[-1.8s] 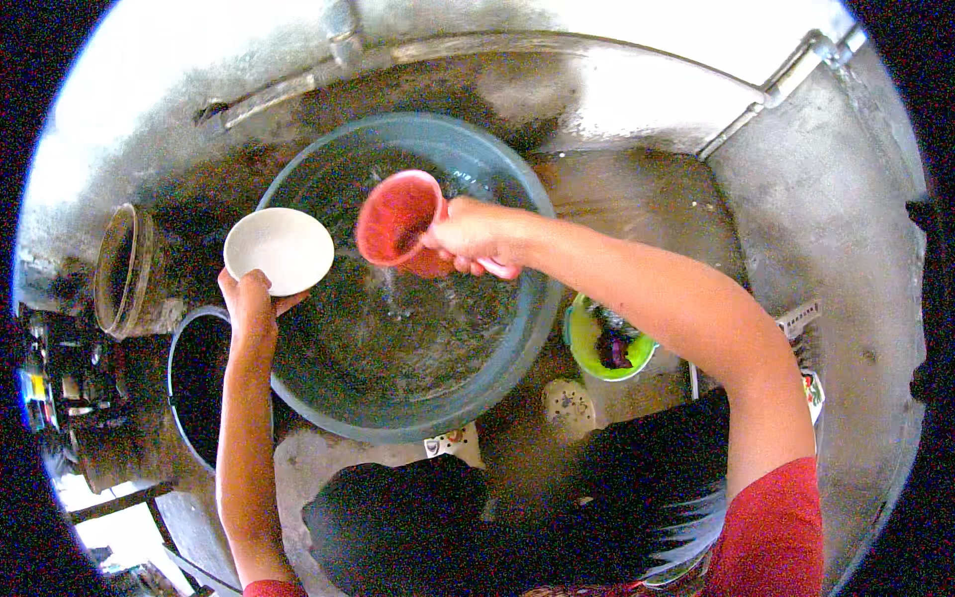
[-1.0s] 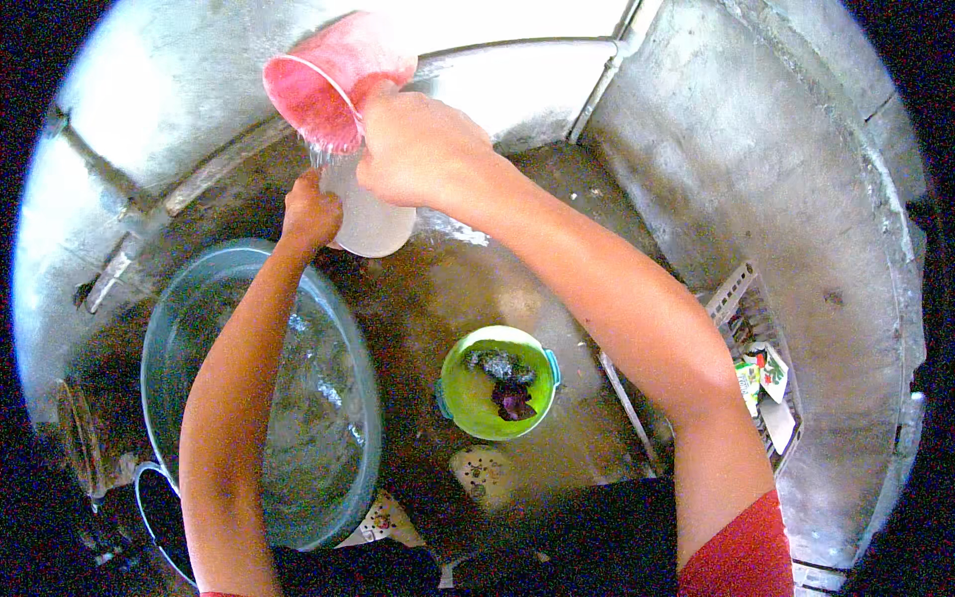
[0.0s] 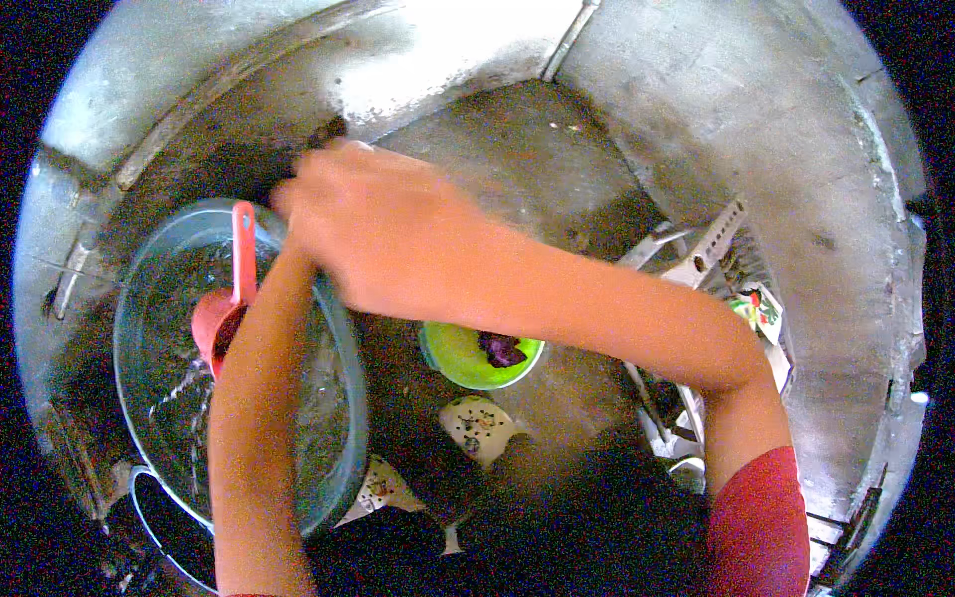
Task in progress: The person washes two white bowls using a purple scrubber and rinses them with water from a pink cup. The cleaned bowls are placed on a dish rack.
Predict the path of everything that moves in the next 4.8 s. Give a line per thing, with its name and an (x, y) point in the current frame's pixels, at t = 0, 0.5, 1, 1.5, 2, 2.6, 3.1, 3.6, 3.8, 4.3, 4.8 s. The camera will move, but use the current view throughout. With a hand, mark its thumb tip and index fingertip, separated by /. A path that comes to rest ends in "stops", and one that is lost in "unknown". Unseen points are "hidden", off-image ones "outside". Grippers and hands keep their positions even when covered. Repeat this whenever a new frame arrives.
white bowl: (362, 181) (375, 194) (413, 205) (409, 219) (422, 208) (428, 216) (434, 212) (428, 206) (445, 207) (450, 218) (445, 240)
purple scrubber: (501, 351) (489, 323) (503, 293) (422, 239) (428, 206) (436, 199) (445, 219) (446, 201) (424, 166) (434, 185) (449, 290)
left hand: (340, 190)/(321, 167) (351, 188)/(338, 161) (376, 187)/(368, 170) (386, 181)/(379, 180) (385, 167)/(391, 178) (397, 174)/(402, 183) (397, 173)/(400, 177) (390, 165)/(391, 168) (395, 165)/(401, 170) (410, 180)/(415, 182) (405, 186)/(409, 198)
right hand: (336, 244)/(327, 220) (483, 343)/(488, 335) (491, 287)/(498, 277) (418, 247)/(412, 231) (441, 233)/(425, 213) (439, 283)/(437, 203) (415, 288)/(438, 214) (403, 269)/(451, 199) (366, 242)/(417, 163) (381, 287)/(430, 190) (426, 303)/(453, 279)

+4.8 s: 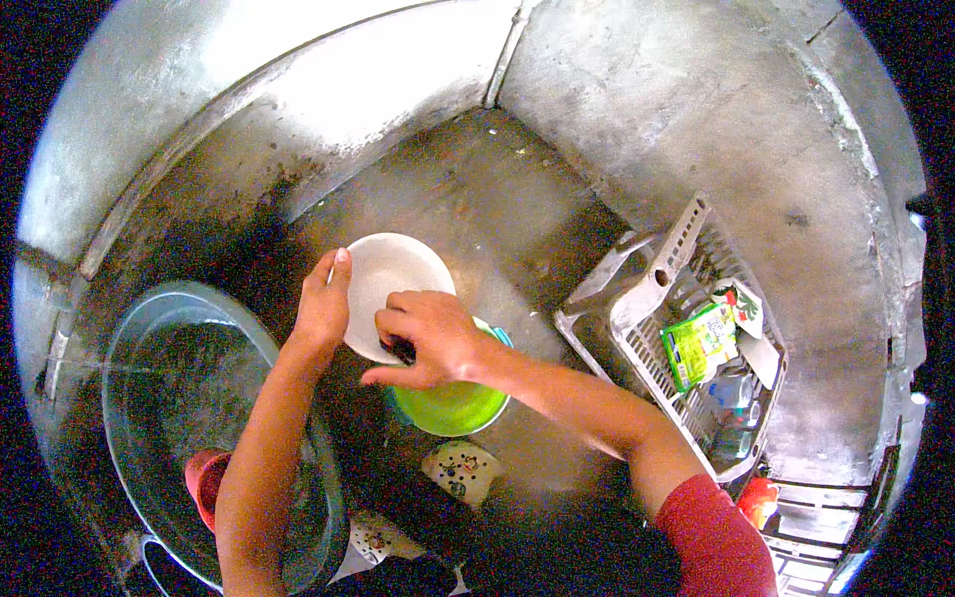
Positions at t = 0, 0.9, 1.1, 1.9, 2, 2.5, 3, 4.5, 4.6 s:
white bowl: (394, 296) (393, 261) (368, 247) (360, 246) (393, 254) (397, 263) (375, 259) (369, 246) (373, 246)
purple scrubber: (401, 348) (311, 202) (379, 266) (383, 233) (350, 243) (396, 313) (426, 259) (367, 233) (367, 227)
left hand: (345, 248)/(354, 257) (319, 232)/(351, 232) (310, 230)/(325, 230) (311, 228)/(319, 232) (330, 227)/(337, 229) (356, 246)/(355, 246) (307, 232)/(352, 241) (318, 250)/(340, 241) (316, 251)/(337, 241)
right hand: (381, 363)/(405, 335) (292, 187)/(319, 199) (372, 259)/(367, 247) (386, 262)/(367, 247) (372, 261)/(349, 247) (391, 316)/(383, 283) (389, 288)/(391, 269) (337, 299)/(311, 265) (334, 298)/(309, 265)

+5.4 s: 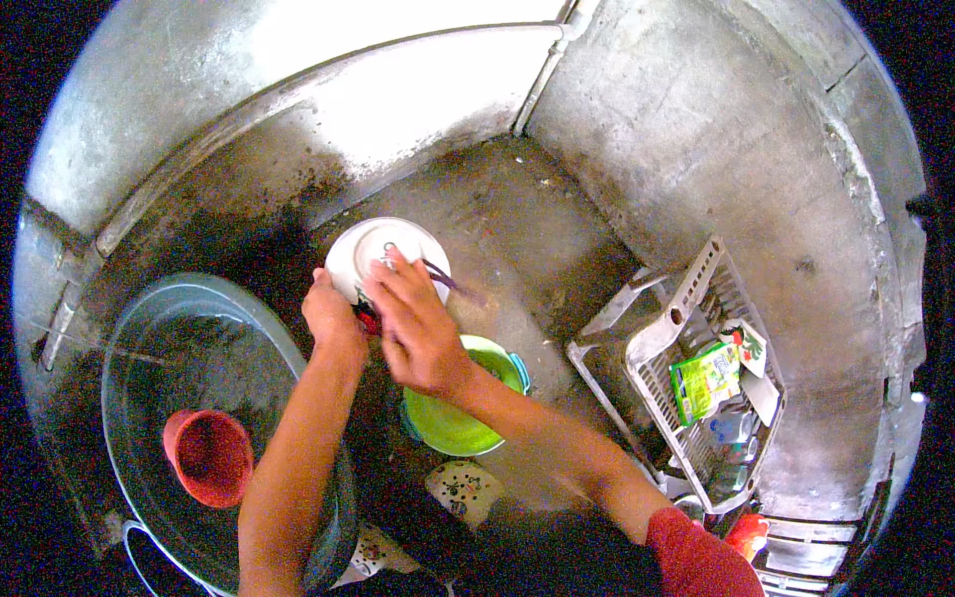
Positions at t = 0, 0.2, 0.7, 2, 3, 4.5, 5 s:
white bowl: (386, 269) (399, 269) (379, 279) (396, 311) (419, 289) (403, 268) (388, 270)
purple scrubber: (376, 301) (361, 280) (380, 287) hidden (479, 291) (430, 319) (478, 364)
left hand: (323, 265)/(341, 266) (325, 258)/(349, 265) (323, 265)/(347, 277) (345, 247)/(365, 269) (363, 247)/(415, 261) (373, 244)/(378, 228) (336, 238)/(343, 234)
right hand: (397, 312)/(373, 278) (361, 277)/(348, 247) (378, 285)/(387, 243) (370, 227)/(365, 213) (438, 290)/(452, 296) (445, 325)/(424, 302) (473, 368)/(473, 346)

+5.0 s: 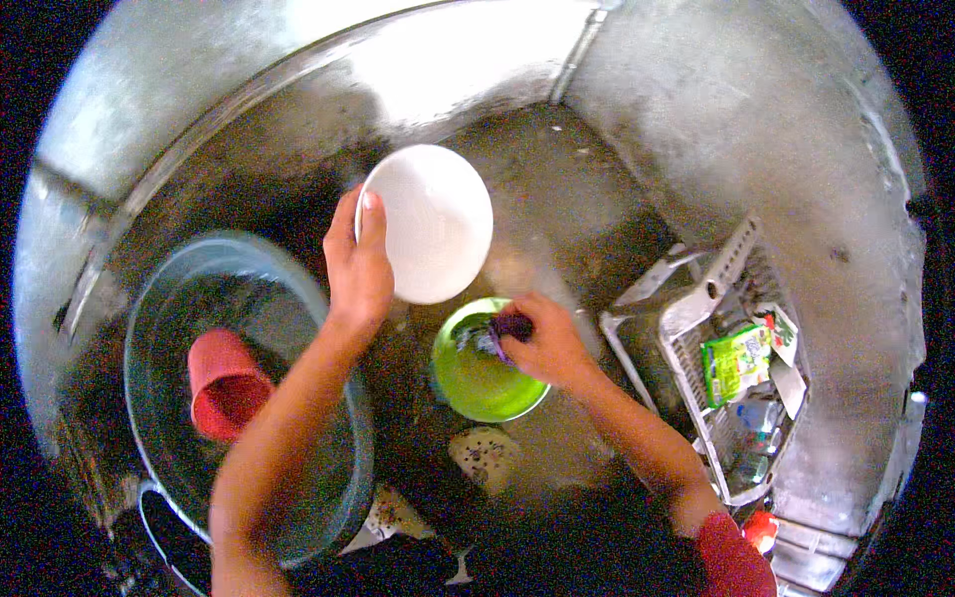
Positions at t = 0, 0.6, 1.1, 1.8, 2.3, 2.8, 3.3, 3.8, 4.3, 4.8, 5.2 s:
white bowl: (424, 224) (126, 424) (159, 483) (141, 388) (370, 206) (379, 211) (366, 199) (388, 191) (407, 217) (386, 178) (201, 214)
pink cup with handle: (228, 385) (228, 385) (196, 346) (112, 372) (395, 103) (405, 127) (415, 89) (441, 69) (393, 97) (356, 69) (218, 292)
purple scrubber: (510, 328) hidden hidden (501, 377) stops
left hand: (371, 190)/(378, 188) (85, 469)/(100, 433) (136, 529)/(141, 498) (97, 424)/(117, 390) (339, 207)/(347, 189) (351, 199)/(382, 203) (339, 210)/(373, 199) (364, 206)/(350, 185) (374, 209)/(375, 181) (350, 191)/(326, 174) (160, 226)/(151, 197)
right hand: (505, 331)/(506, 308) (273, 487)/(287, 471) (268, 394)/(269, 380) (218, 367)/(242, 375) (416, 192)/(428, 198) (424, 198)/(447, 221) (435, 162)/(457, 176) (458, 132)/(469, 136) (447, 174)/(453, 157) (461, 167)/(468, 137) (357, 384)/(350, 346)

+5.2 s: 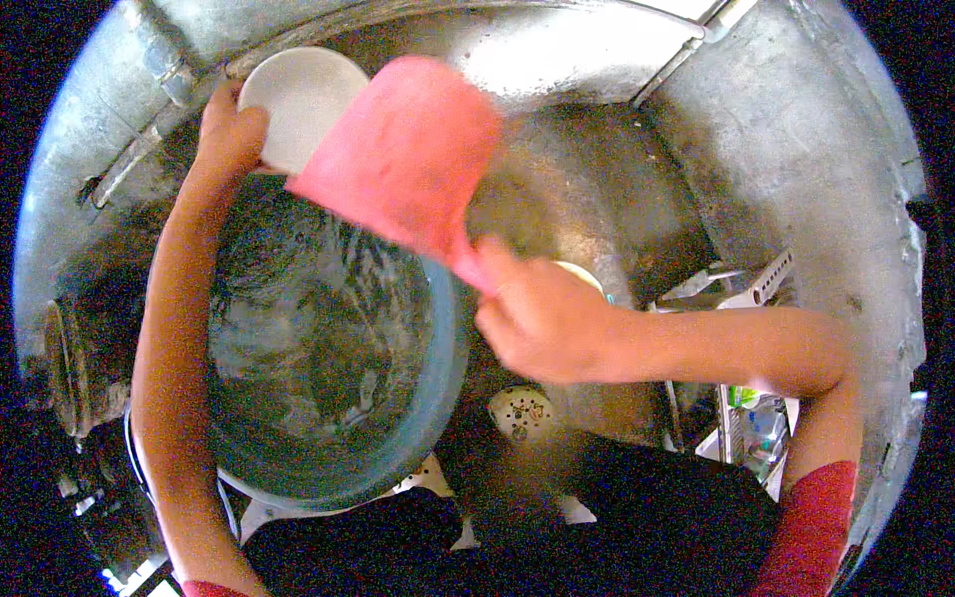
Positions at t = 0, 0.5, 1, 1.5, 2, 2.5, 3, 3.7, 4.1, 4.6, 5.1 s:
white bowl: (303, 109) (236, 157) (259, 173) (257, 177) (252, 187) (247, 192) (238, 177) (235, 185) (237, 194) (235, 197) (228, 195)
pink cup with handle: (403, 157) (235, 311) stops
bunch of metal spoons: hidden hidden hidden hidden hidden hidden hidden (254, 198) (160, 202) (146, 141) (225, 133)
left hand: (255, 108)/(246, 78) (194, 172)/(190, 148) (218, 175)/(217, 139) (216, 173)/(217, 140) (211, 186)/(207, 160) (211, 190)/(209, 189) (208, 207)/(234, 203) (225, 211)/(236, 203) (211, 197)/(228, 189) (206, 177)/(232, 175) (191, 198)/(221, 188)
right hand: (486, 301)/(482, 263) (327, 366)/(343, 361) (344, 302)/(361, 304) (336, 292)/(352, 293) (285, 366)/(297, 359) (278, 372)/(289, 365) (292, 365)/(301, 358) (268, 213)/(316, 202) (155, 212)/(223, 177) (147, 159)/(169, 160) (190, 181)/(219, 159)

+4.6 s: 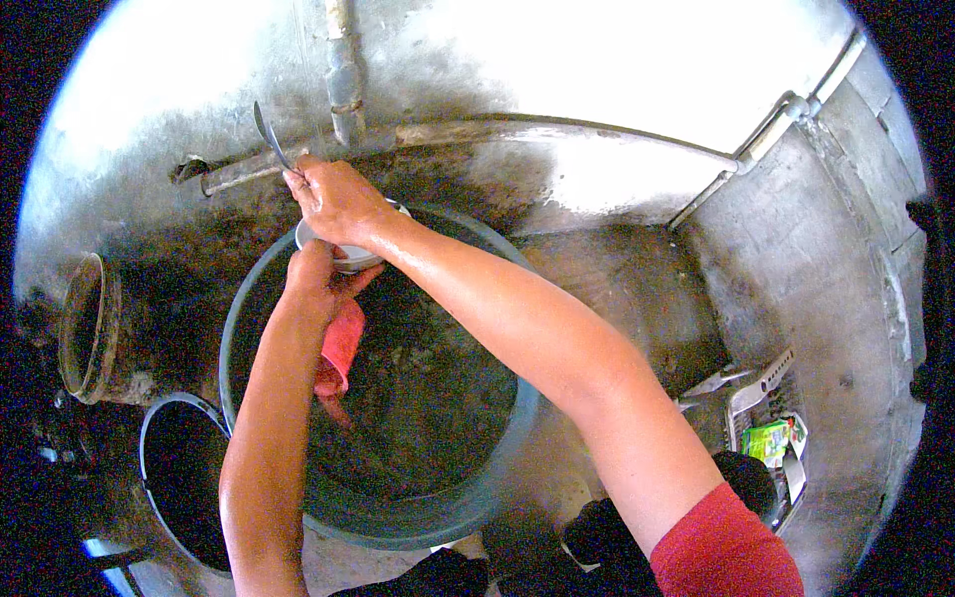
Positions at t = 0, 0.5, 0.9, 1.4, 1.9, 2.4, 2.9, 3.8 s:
white bowl: (349, 248) (339, 244) (346, 224) (348, 234) (353, 240) (355, 242) (359, 231) (346, 213)
bunch of metal spoons: (284, 157) (373, 188) (404, 225) (367, 245) (359, 247) (332, 188) (371, 190) (402, 283)
left hand: (327, 219)/(347, 226) (304, 232)/(329, 234) (313, 229)/(317, 233) (333, 248)/(324, 237) (328, 244)/(326, 243) (329, 252)/(307, 232) (335, 245)/(330, 199) (330, 232)/(309, 221)
right hand: (285, 177)/(300, 188) (330, 219)/(357, 209) (348, 251)/(373, 251) (356, 199)/(390, 193) (346, 262)/(360, 249) (306, 199)/(333, 207) (314, 157)/(337, 172) (377, 222)/(379, 217)

